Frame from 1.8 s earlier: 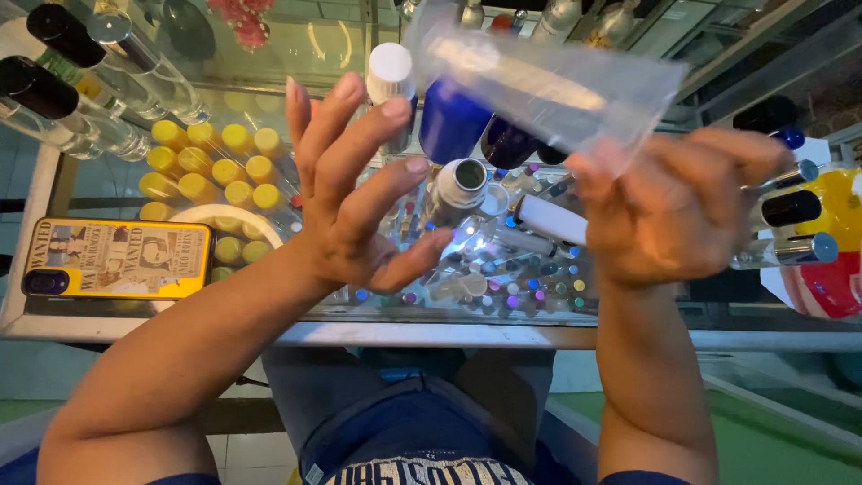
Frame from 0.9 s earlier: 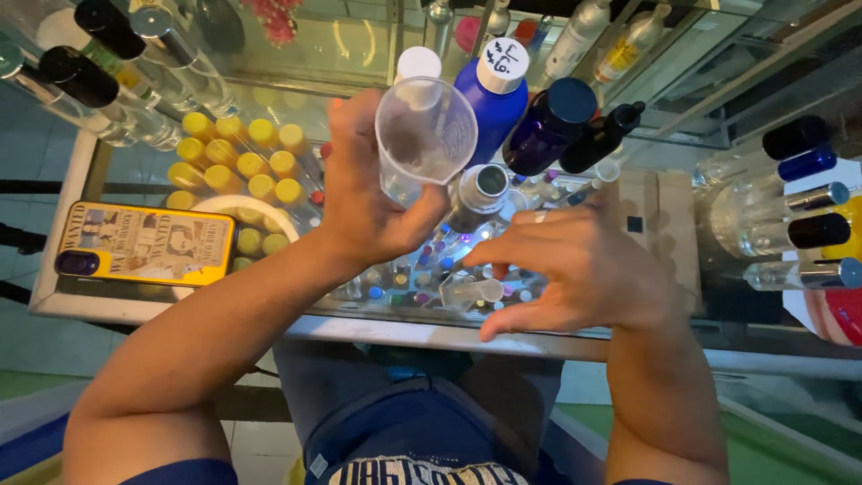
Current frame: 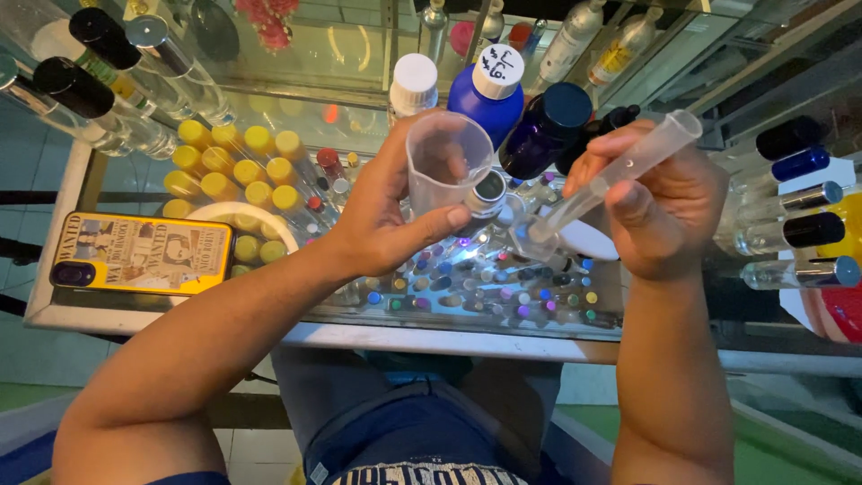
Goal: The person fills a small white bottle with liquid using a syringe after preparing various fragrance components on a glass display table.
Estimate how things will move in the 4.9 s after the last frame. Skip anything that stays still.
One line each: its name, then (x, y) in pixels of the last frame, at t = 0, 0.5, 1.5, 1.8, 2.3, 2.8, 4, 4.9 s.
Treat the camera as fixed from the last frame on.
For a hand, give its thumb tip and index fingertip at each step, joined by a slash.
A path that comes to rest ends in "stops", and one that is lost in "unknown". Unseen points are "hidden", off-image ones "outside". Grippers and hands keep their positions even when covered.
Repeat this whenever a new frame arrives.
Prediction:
large clear plastic measuring cylinder: (446, 167) (443, 173) (460, 184) (463, 188) (469, 199) (470, 207) (455, 184) (460, 184)
small clear plastic measuring cylinder: (613, 178) (572, 183) (572, 184) (568, 189) (582, 181) (584, 184) (575, 179) (574, 174)
left hand: (463, 212)/(462, 126) (475, 208)/(447, 144) (482, 223)/(453, 153) (474, 231)/(464, 131) (483, 237)/(477, 145) (480, 241)/(480, 148) (477, 223)/(462, 132) (478, 223)/(473, 134)
right hand: (615, 190)/(597, 153) (557, 187)/(547, 156) (542, 193)/(583, 159) (556, 186)/(582, 170) (558, 179)/(585, 156) (564, 178)/(593, 162) (541, 175)/(562, 162) (545, 163)/(554, 163)

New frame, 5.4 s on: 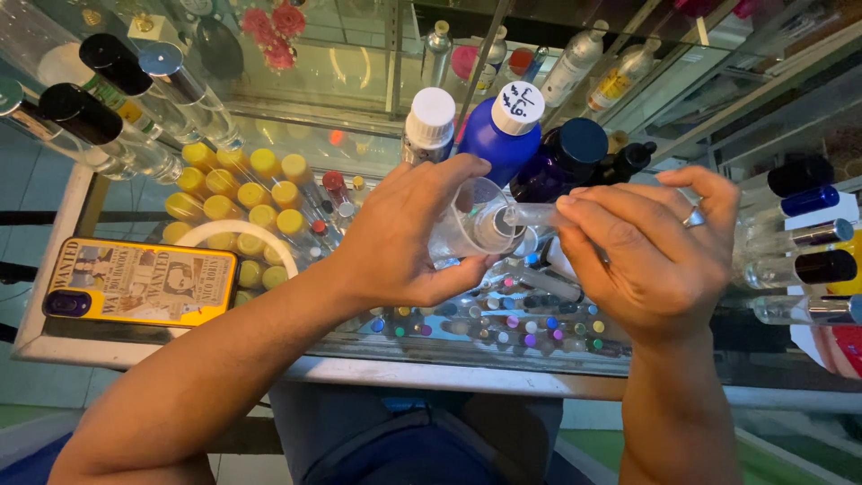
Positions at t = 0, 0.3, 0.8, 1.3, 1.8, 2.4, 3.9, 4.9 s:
left hand: (486, 259)/(483, 170) (486, 259)/(480, 176) (486, 259)/(483, 177) (487, 259)/(484, 180) (483, 263)/(483, 189) stops

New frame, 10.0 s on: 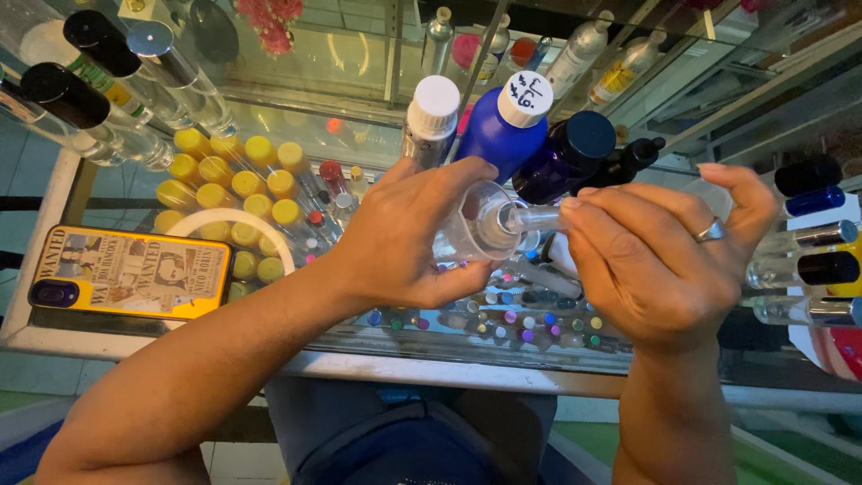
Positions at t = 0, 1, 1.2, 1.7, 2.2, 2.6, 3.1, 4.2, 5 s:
large clear plastic measuring cylinder: (474, 224) (478, 227) (476, 226) (478, 226) (477, 226) (422, 175) (333, 96) (340, 106) (334, 106)
small clear plastic measuring cylinder: (595, 214) (596, 211) (598, 212) (599, 210) (605, 208) (594, 249) (486, 294) (466, 310) (482, 317)
left hand: (489, 261)/(490, 174) (493, 265)/(493, 179) (489, 263)/(492, 176) (492, 266)/(492, 179) (489, 266)/(491, 178) (457, 214)/(437, 113) (369, 136)/(328, 38) (361, 139)/(352, 53) (350, 129)/(346, 31)
right hand: (580, 192)/(568, 207) (590, 189)/(571, 204) (588, 190)/(565, 207) (596, 183)/(585, 204) (589, 196)/(561, 209) (579, 254)/(674, 208) (482, 312)/(476, 238) (465, 325)/(443, 287) (538, 233)/(523, 221)

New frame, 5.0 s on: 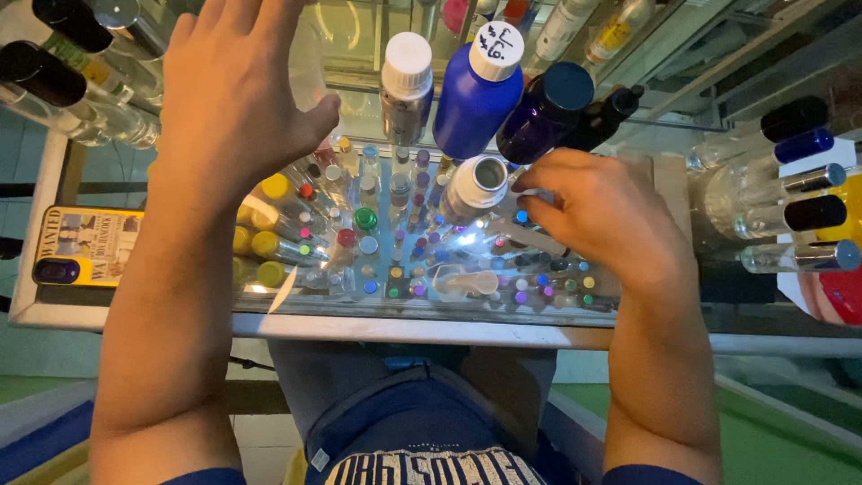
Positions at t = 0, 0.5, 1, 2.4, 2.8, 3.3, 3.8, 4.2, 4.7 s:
small silver-white bottle: (475, 187) (475, 187) (466, 200) (484, 205) (483, 205) (488, 210) (483, 209) (470, 198) (480, 199)
left hand: (325, 98)/outside (415, 177)/(408, 135) (481, 220)/(495, 167) (489, 231)/(497, 180) (488, 225)/(504, 169) (487, 228)/(494, 187) (485, 228)/(501, 177) (487, 228)/(491, 168) (491, 224)/(518, 159)
right hand: (530, 201)/(515, 189) (508, 221)/(494, 164) (495, 219)/(488, 166) (493, 164)/(496, 149) (491, 160)/(494, 153) (488, 162)/(492, 154) (488, 169)/(494, 157) (512, 204)/(525, 206) (515, 212)/(516, 216)

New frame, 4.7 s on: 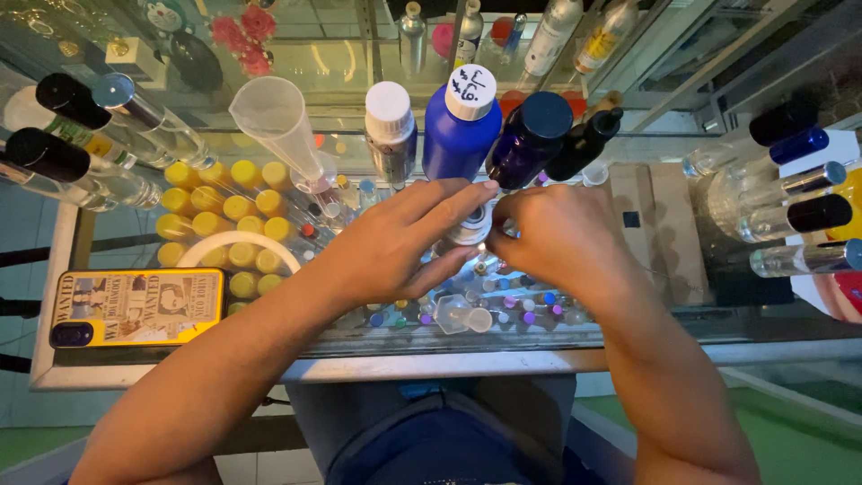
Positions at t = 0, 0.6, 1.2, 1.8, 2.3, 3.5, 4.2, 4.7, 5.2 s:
small silver-white bottle: (466, 225) (459, 222) (460, 217) (452, 233) stops
white screw cap with red logo: hidden (513, 185) (477, 183) (478, 212) (474, 219) (480, 218) (470, 221) (467, 223) (462, 217)
left hand: (471, 253)/(488, 191) (471, 260)/(470, 182) (469, 258)/(460, 198) (469, 262)/(470, 199) (463, 264)/(471, 200) (460, 259)/(473, 197) (461, 261)/(470, 202) (467, 256)/(471, 198) (468, 267)/(462, 195)
right hand: (501, 235)/(502, 238) (517, 209)/(529, 148) (481, 216)/(497, 176) (485, 235)/(480, 207) (484, 236)/(473, 220) (486, 225)/(501, 208) (462, 264)/(466, 185) (462, 219)/(457, 202) (452, 237)/(445, 185)

